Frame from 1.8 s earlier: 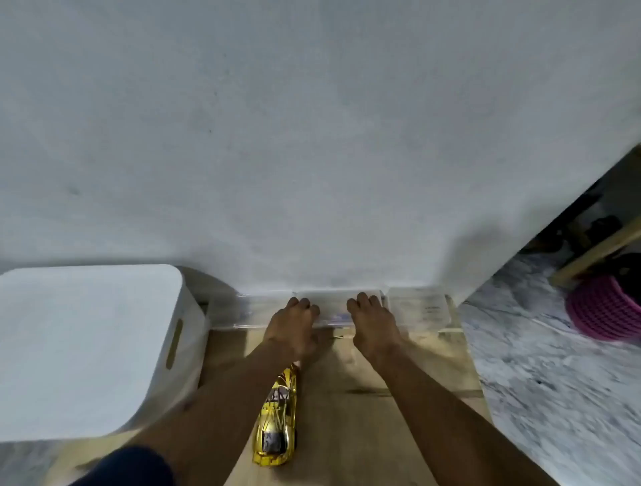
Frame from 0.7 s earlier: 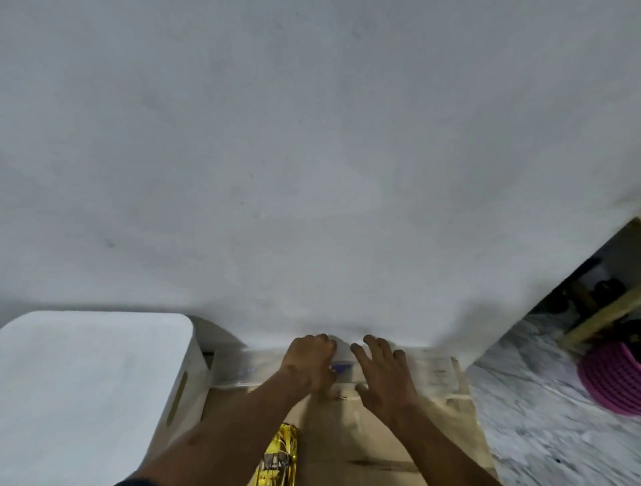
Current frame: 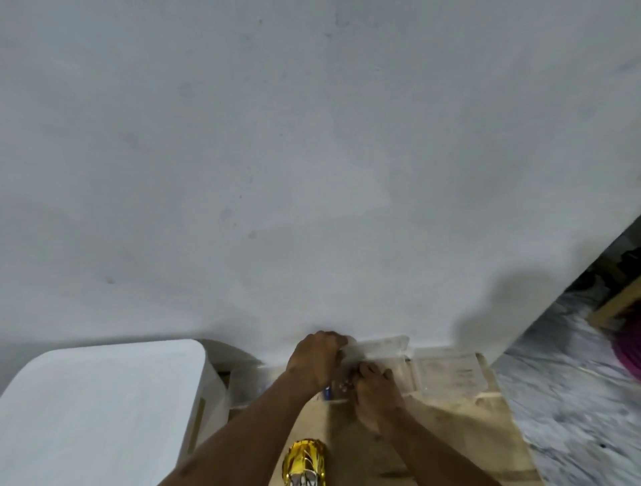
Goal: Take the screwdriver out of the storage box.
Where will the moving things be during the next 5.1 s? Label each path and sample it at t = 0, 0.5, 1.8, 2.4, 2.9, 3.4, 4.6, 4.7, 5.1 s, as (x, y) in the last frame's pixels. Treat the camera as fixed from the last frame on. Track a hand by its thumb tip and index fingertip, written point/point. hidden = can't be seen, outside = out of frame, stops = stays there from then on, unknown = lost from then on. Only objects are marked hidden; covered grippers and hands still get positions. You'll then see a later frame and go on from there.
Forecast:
bunch of blue and white batteries: (344, 388) hidden hidden (364, 445) (365, 478) (362, 483) outside stops
clear plastic box with hinged lid: (371, 368) (366, 369) (369, 372) (364, 381) (356, 386) stops
clear plastic box with hinged lid: (257, 384) (257, 384) (257, 384) (257, 384) (257, 384) (257, 384) (275, 382) stops
left hand: (342, 348)/(351, 335) (335, 348)/(341, 347) (338, 347)/(346, 336) (338, 376)/(346, 361) (313, 408)/(325, 387) (273, 436)/(279, 406) (260, 397)/(264, 367) (260, 396)/(264, 367) (251, 379)/(256, 353)
right hand: (354, 390)/(351, 373) (324, 384)/(332, 373) (324, 378)/(332, 381) (354, 440)/(365, 439) (356, 472)/(372, 464) (358, 483)/(373, 475) (290, 401)/(283, 376) (293, 399)/(281, 373) (285, 395)/(288, 375)

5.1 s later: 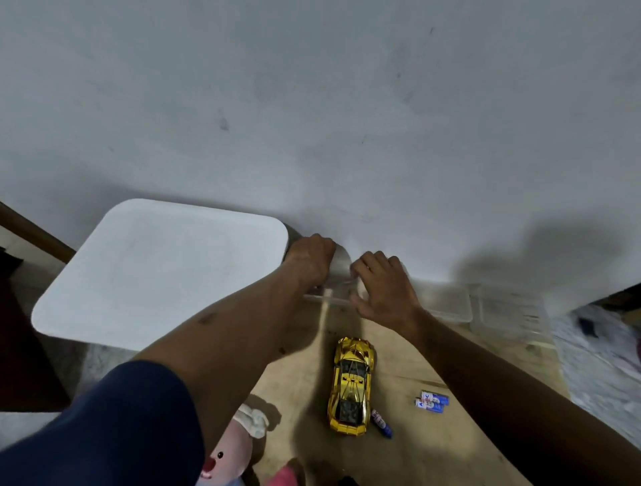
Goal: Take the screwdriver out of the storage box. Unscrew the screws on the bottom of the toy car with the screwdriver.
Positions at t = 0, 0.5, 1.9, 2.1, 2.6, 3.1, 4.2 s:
gold toy car: (352, 386) (352, 386) (358, 389) (352, 384) (359, 364) (345, 371) (368, 353)
clear-handled screwdriver: hidden hidden (428, 326) (432, 324) (451, 314) (465, 309) (437, 272)
left hand: (321, 271)/(327, 251) (321, 250)/(327, 240) (373, 393)/(360, 343) (370, 387)/(366, 338) (383, 354)/(378, 335) (370, 339)/(388, 317) (366, 336)/(373, 324)
right hand: (353, 294)/(358, 277) (327, 291)/(321, 278) (427, 336)/(421, 323) (433, 335)/(426, 322) (455, 327)/(444, 309) (466, 322)/(453, 303) (433, 275)/(431, 254)

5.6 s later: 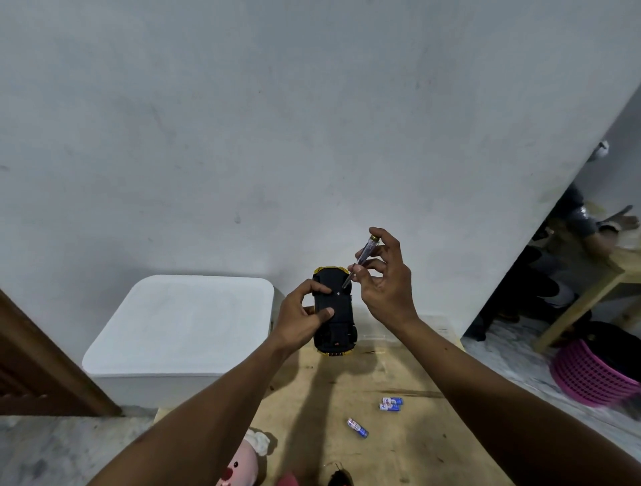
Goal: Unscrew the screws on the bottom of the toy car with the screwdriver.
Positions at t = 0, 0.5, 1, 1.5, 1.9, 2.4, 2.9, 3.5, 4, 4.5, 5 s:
gold toy car: (334, 311) (332, 309) (329, 307) (328, 303) (327, 304) (324, 301) (320, 301) (315, 297) (312, 293) stops
clear-handled screwdriver: (360, 262) (358, 261) (350, 264) (359, 257) (358, 257) (349, 261) (335, 264) (329, 259) (326, 255) stops
black battery cover: (335, 309) (333, 307) (330, 305) (329, 301) (329, 303) (326, 300) (322, 300) (317, 296) (313, 292) stops
left hand: (329, 311)/(328, 296) (327, 310)/(325, 294) (325, 308)/(322, 292) (324, 304)/(320, 289) (323, 304)/(320, 289) (319, 304)/(316, 288) (315, 303)/(312, 287) (311, 298)/(307, 284) (306, 294)/(303, 279) stops
right hand: (360, 267)/(371, 232) (359, 267)/(367, 231) (348, 268)/(361, 234) (354, 258)/(378, 229) (355, 260)/(376, 230) (348, 264)/(360, 231) (335, 255)/(338, 237) (335, 249)/(333, 227) (329, 248)/(332, 225) (328, 244)/(331, 222) (332, 244)/(335, 215)

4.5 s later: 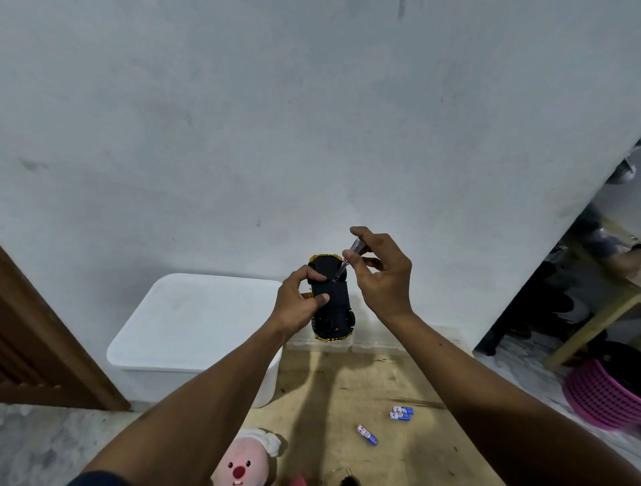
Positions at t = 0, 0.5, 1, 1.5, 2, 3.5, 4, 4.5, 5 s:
gold toy car: (332, 297) (331, 296) (330, 293) (329, 293) (326, 294) (322, 293) stops
clear-handled screwdriver: (349, 259) (349, 258) (350, 253) (350, 250) (345, 255) (340, 254) (340, 252) (336, 251) (338, 247)
black battery cover: (333, 296) (332, 295) (331, 291) (330, 292) (328, 293) (323, 292) (322, 289) stops
left hand: (327, 298)/(324, 283) (326, 298)/(324, 283) (324, 294)/(323, 278) (322, 294)/(320, 278) (321, 295)/(319, 280) (316, 295)/(313, 279) (314, 292)/(312, 277) (314, 299)/(309, 275) (313, 304)/(312, 276)
right hand: (350, 250)/(354, 229) (354, 250)/(357, 222) (350, 249)/(358, 225) (356, 248)/(368, 221) (348, 249)/(357, 229) (348, 247)/(349, 229) (343, 246)/(346, 224) (342, 246)/(341, 222) (343, 244)/(347, 210)

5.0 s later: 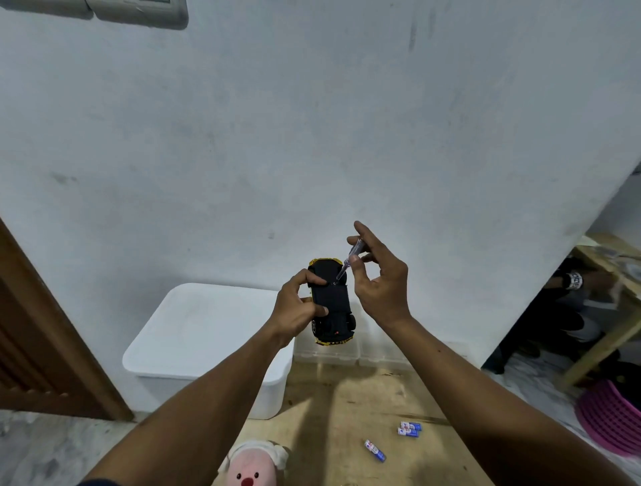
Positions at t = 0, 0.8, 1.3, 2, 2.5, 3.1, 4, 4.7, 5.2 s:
clear-handled screwdriver: (350, 260) (345, 258) (345, 256) (345, 254) (344, 253) stops
right hand: (354, 257)/(359, 224) (348, 252)/(350, 224) (348, 251)/(351, 228) (351, 249)/(352, 230) (352, 249)/(350, 223) (348, 247)/(353, 224) stops

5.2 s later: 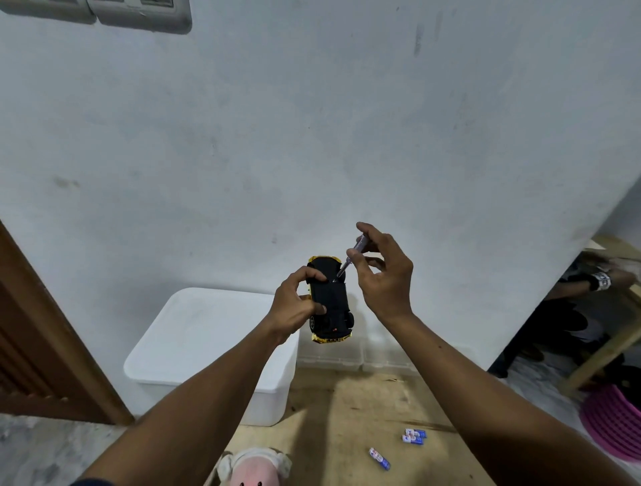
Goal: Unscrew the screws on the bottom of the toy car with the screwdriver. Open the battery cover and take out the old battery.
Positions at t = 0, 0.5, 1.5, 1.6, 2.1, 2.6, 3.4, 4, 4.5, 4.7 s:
gold toy car: (330, 299) (329, 301) (327, 300) (327, 300) (333, 312) (351, 350) (366, 375) (363, 360) (349, 353) (346, 365)
clear-handled screwdriver: (351, 257) (350, 257) (347, 256) (347, 258) (367, 263) (426, 430) outside stops
black battery cover: (330, 296) (331, 298) (328, 297) (328, 297) (333, 308) (352, 346) (368, 371) (361, 349) (382, 323) (421, 375)
left hand: (322, 315)/(325, 283) (322, 317)/(325, 285) (318, 317)/(322, 285) (319, 317)/(322, 285) (324, 324)/(328, 293) (342, 359)/(345, 330) (358, 385)/(363, 353) (348, 368)/(356, 325) (335, 366)/(343, 322) (332, 377)/(340, 333)
right hand: (353, 250)/(359, 226) (355, 255)/(362, 222) (357, 252)/(358, 230) (349, 251)/(360, 233) (367, 252)/(383, 226) (420, 417)/(421, 395) (409, 399)/(405, 387) (362, 341)/(352, 332) (387, 315)/(387, 311) (423, 365)/(423, 363)

